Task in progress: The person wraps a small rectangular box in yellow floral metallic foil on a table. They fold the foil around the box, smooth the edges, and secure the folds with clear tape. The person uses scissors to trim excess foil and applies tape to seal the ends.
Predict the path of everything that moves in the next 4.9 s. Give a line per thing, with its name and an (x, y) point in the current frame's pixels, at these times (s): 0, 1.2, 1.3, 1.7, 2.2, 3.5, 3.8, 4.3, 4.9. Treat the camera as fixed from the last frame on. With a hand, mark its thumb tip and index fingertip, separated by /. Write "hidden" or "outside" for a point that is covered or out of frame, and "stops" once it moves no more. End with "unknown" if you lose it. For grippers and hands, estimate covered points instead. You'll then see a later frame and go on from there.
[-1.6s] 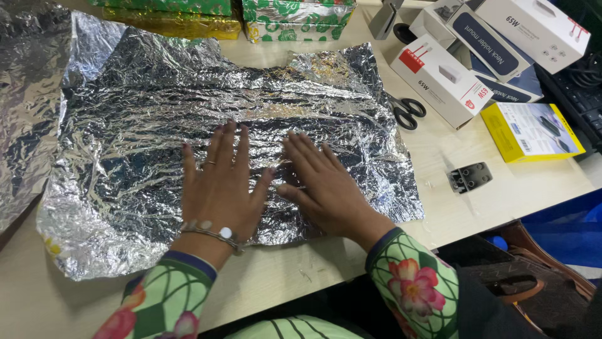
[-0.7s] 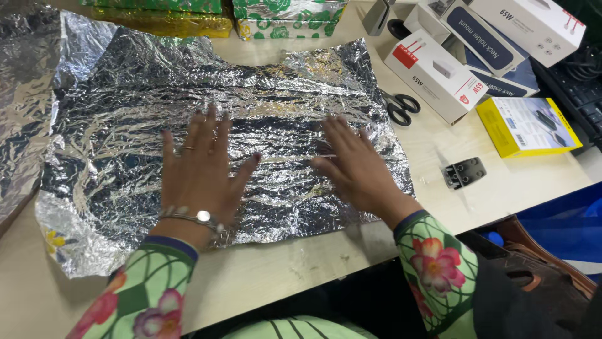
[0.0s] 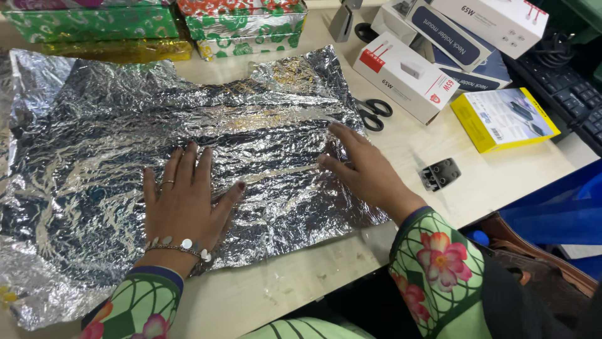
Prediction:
silver foil sheet with yellow floral print: (193, 169) (185, 156) stops
yellow and white power bank box: (503, 119) (493, 135) (495, 135) (496, 134) (474, 73) (217, 148) (214, 151) stops
left hand: (241, 185)/(206, 149) (264, 182)/(242, 143) (264, 182)/(243, 142) (265, 183)/(245, 143) (262, 179)/(237, 138) (195, 157)/(166, 126) (198, 186)/(183, 158) (190, 182)/(174, 171) (197, 187)/(180, 164)
right hand: (322, 160)/(332, 127) (474, 104)/(484, 106) (476, 106)/(485, 107) (487, 105)/(492, 107) (494, 58)/(486, 59) (279, 151)/(288, 134) (272, 173)/(275, 149) (268, 168)/(273, 147) (266, 166)/(274, 152)

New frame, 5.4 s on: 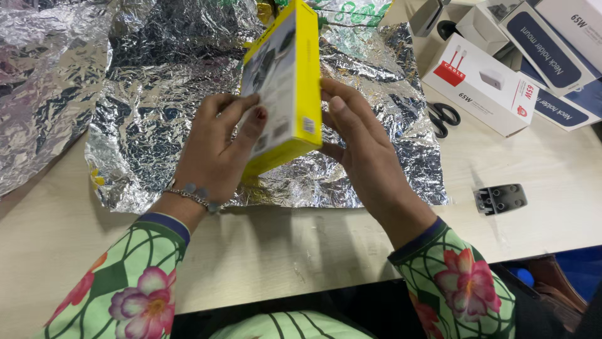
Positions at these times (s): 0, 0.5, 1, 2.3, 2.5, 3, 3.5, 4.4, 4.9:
silver foil sheet with yellow floral print: (263, 108) (263, 108) (263, 108) (263, 108) (270, 103) (274, 105) (253, 119) (244, 115) (259, 113)
yellow and white power bank box: (282, 92) (298, 104) (305, 111) (303, 109) (303, 110) (306, 112) (304, 118) hidden hidden
left hand: (264, 116)/(251, 96) (270, 118)/(267, 110) (267, 128)/(260, 113) (258, 133)/(256, 97) (261, 134)/(257, 97) (261, 135)/(256, 97) (259, 136)/(250, 106) (257, 124)/(248, 127) (274, 122)/(261, 123)
right hand: (337, 108)/(317, 88) (330, 131)/(348, 103) (336, 141)/(342, 118) (360, 126)/(359, 112) (408, 115)/(433, 98) (442, 117)/(439, 117) (364, 81)/(357, 57) (278, 124)/(274, 107) (282, 153)/(282, 118)

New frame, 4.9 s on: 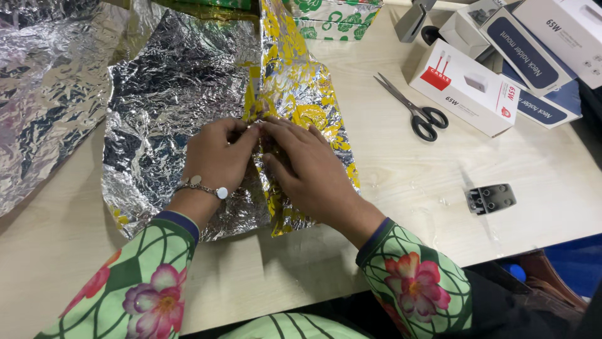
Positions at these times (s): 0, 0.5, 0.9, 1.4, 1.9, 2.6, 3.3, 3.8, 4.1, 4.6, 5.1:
silver foil sheet with yellow floral print: (240, 121) (244, 110) (240, 110) (241, 115) (243, 117) (241, 118) (228, 116) (229, 117) (229, 114) stops
left hand: (259, 129)/(246, 130) (259, 41)/(245, 57) (235, 49)/(228, 57) (245, 2)/(240, 17) outside/(236, 7) (252, 87)/(239, 110) (242, 105)/(233, 108) (240, 100)/(233, 104) (239, 105)/(230, 107) (241, 104)/(231, 109) (241, 104)/(232, 112)
right hand: (267, 159)/(266, 124) (267, 160)/(270, 122) (266, 158)/(268, 122) (268, 162)/(270, 127) (270, 163)/(272, 129) (265, 168)/(269, 128) (313, 160)/(318, 139) (271, 221)/(275, 179) (282, 206)/(278, 194) (277, 198)/(282, 191) (277, 196)/(281, 184)

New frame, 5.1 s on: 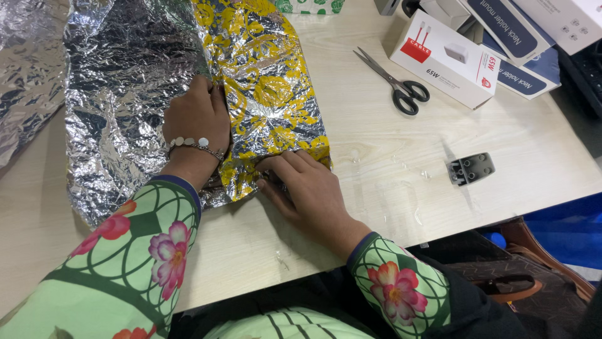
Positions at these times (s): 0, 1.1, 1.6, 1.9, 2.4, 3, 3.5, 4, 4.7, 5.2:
silver foil sheet with yellow floral print: (207, 97) (216, 107) (217, 112) (217, 111) (212, 107) (211, 106) (209, 106) (209, 112) (211, 118) (217, 118)
yellow and white power bank box: hidden (241, 77) (276, 105) (259, 99) hidden hidden hidden hidden hidden hidden
left hand: (218, 87)/(210, 96) (231, 52)/(286, 60) (255, 110)/(227, 89) (251, 115)/(234, 92) (227, 75)/(223, 102) (228, 92)/(218, 101) (229, 95)/(219, 103) (231, 103)/(221, 112) (226, 112)/(215, 104) (249, 93)/(244, 96)
right hand: (259, 184)/(263, 171) (315, 84)/(297, 74) (359, 67)/(328, 58) (333, 76)/(320, 66) (272, 128)/(270, 96) (249, 156)/(252, 111) (241, 165)/(250, 117) (243, 149)/(249, 116) (239, 141)/(233, 113) (242, 145)/(247, 136)

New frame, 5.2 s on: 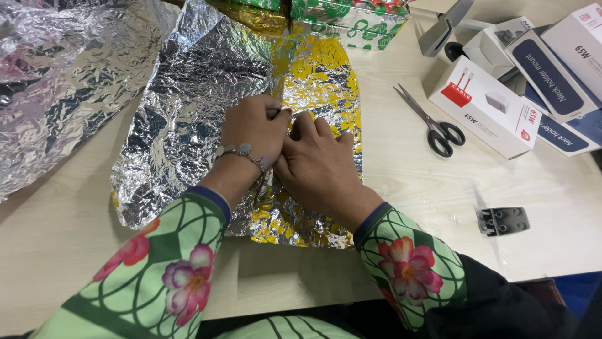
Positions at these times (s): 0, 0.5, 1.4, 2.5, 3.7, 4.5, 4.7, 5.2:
silver foil sheet with yellow floral print: (256, 132) (258, 127) (263, 128) (271, 130) (298, 136) (314, 131) stops
left hand: (288, 112)/(281, 114) (287, 91)/(280, 86) (196, 109)/(119, 80) (247, 53)/(213, 35) (321, 49)/(306, 43) (377, 131)/(372, 122) (374, 127)/(371, 128) (374, 131)/(369, 134)
right hand: (277, 158)/(281, 151) (275, 154)/(277, 145) (272, 151)/(276, 141) (273, 153)/(272, 137) (303, 126)/(305, 105) (393, 107)/(367, 99) (399, 103)/(359, 101) (398, 104)/(355, 105)

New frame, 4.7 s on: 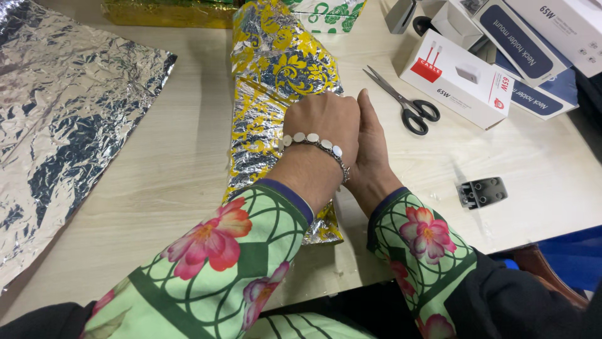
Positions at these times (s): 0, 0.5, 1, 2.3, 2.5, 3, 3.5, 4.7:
silver foil sheet with yellow floral print: (280, 127) (282, 126) (283, 125) (255, 116) (262, 107) (260, 108) (255, 104) (246, 109)
left hand: (340, 118)/(337, 119) (341, 122)/(337, 126) (341, 128)/(339, 132) (296, 153)/(294, 158) (271, 138)/(269, 144) (257, 148)/(267, 145) (242, 140)/(255, 141) (219, 144)/(243, 137)
right hand: (362, 93)/(322, 94) (361, 93)/(319, 98) (356, 96)/(318, 100) (325, 114)/(329, 114) (321, 126)/(326, 126) (339, 113)/(344, 121) (351, 121)/(357, 124) (360, 99)/(359, 108)

